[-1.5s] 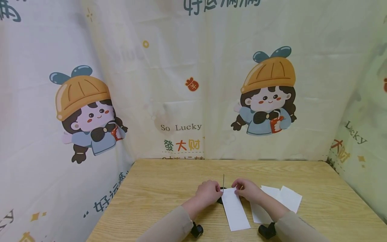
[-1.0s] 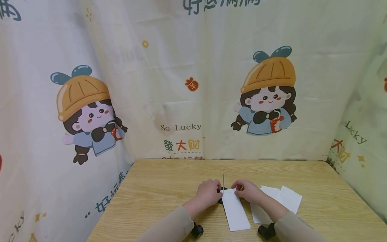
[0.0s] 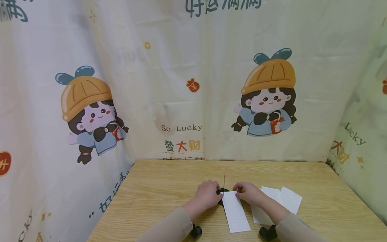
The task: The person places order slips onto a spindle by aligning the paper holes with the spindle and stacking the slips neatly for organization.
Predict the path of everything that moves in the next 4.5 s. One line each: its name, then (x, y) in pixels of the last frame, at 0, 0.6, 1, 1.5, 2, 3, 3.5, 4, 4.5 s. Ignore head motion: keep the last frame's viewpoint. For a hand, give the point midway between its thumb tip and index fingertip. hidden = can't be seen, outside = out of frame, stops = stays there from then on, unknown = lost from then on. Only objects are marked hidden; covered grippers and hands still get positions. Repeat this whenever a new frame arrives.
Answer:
right hand: (235, 196) (246, 194) (263, 195) (288, 197) (298, 199) (296, 203) (295, 201) (297, 194) (298, 188)

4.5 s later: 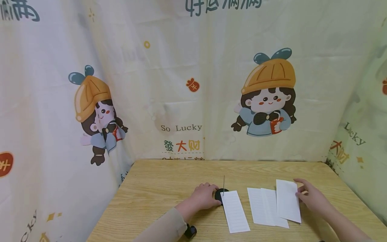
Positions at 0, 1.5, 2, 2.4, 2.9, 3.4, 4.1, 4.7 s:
white paper order slip: (288, 201) (282, 197) (274, 199) (264, 200) (248, 198) (241, 197) stops
right hand: (298, 189) (290, 181) (277, 177) (265, 175) (250, 174) (239, 175) stops

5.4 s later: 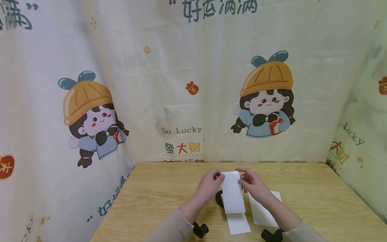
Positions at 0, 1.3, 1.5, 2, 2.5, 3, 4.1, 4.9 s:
white paper order slip: (233, 192) (232, 194) (233, 194) (234, 196) (234, 200) (234, 204) (235, 210) (235, 212)
left hand: (225, 178) (223, 179) (224, 180) (223, 182) (222, 187) (222, 192) (220, 199) (220, 199)
right hand: (238, 177) (237, 178) (239, 179) (238, 180) (237, 185) (236, 189) (235, 195) (235, 197)

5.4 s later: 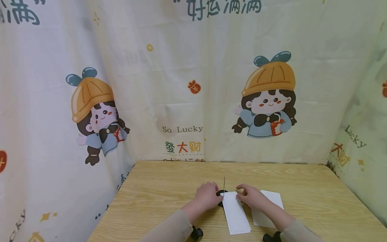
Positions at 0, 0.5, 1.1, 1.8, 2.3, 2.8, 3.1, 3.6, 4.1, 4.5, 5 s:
white paper order slip: (274, 201) (274, 201) (274, 201) (272, 206) (272, 206) (273, 207) (274, 205) (271, 200) (261, 196) (250, 192) (243, 191)
left hand: (220, 197) (220, 198) (220, 200) (220, 200) (219, 200) (219, 200) (219, 201) (219, 200) (218, 196) (218, 189) (220, 182)
right hand: (237, 195) (253, 193) (277, 196) (277, 199) (277, 201) (279, 195) (280, 191) (278, 186) (267, 183) (255, 179) (244, 174)

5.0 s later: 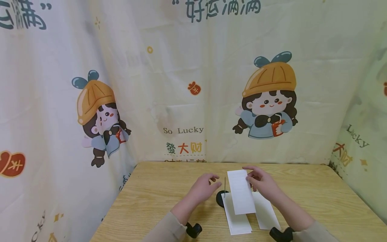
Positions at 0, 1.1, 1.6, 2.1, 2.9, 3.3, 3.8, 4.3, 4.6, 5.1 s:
white paper order slip: (241, 192) (235, 193) (235, 193) (234, 193) (233, 194) (234, 195) (233, 195) (234, 199) (234, 201) (235, 205)
left hand: (221, 183) (225, 179) (226, 179) (224, 179) (224, 179) (224, 180) (223, 180) (223, 185) (223, 187) (223, 191)
right hand: (245, 175) (238, 176) (238, 176) (238, 176) (238, 177) (237, 177) (237, 178) (237, 181) (236, 184) (236, 187)

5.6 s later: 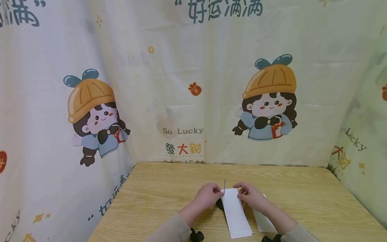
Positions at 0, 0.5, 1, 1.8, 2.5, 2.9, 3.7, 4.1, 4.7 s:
left hand: (223, 197) (222, 200) (221, 202) stops
right hand: (236, 194) (236, 198) (236, 199) (237, 199) (260, 200) (264, 200) stops

